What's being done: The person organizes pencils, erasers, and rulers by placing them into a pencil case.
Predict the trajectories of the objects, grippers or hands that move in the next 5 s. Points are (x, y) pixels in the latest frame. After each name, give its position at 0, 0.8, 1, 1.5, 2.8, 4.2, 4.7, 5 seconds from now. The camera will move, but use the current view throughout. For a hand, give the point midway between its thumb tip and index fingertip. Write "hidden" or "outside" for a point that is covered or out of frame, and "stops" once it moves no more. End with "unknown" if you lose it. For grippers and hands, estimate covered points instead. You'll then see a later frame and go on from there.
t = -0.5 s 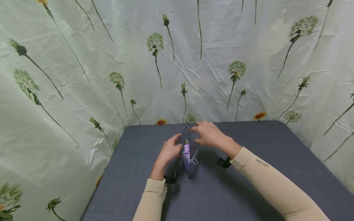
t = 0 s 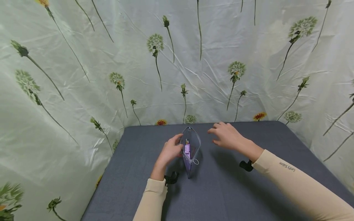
small purple eraser: (260, 164) (260, 164) (260, 164) (260, 165) (257, 163) (239, 154) (230, 149) (221, 145)
right hand: (209, 139) (240, 156) (249, 159) (260, 170) (258, 168) (239, 158) (229, 153) (220, 149)

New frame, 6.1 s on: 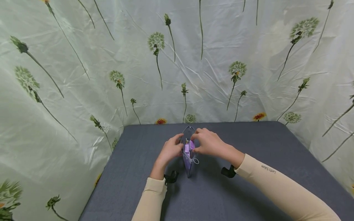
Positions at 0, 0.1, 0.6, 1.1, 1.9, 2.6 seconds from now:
translucent mesh pencil case: (189, 157) (188, 157) (188, 157) (188, 158) (191, 155) (202, 157)
left hand: (182, 139) (182, 139) (181, 139) (181, 139) (183, 140) (199, 144)
right hand: (191, 148) (190, 149) (188, 150) (187, 150) (201, 139) (223, 144)

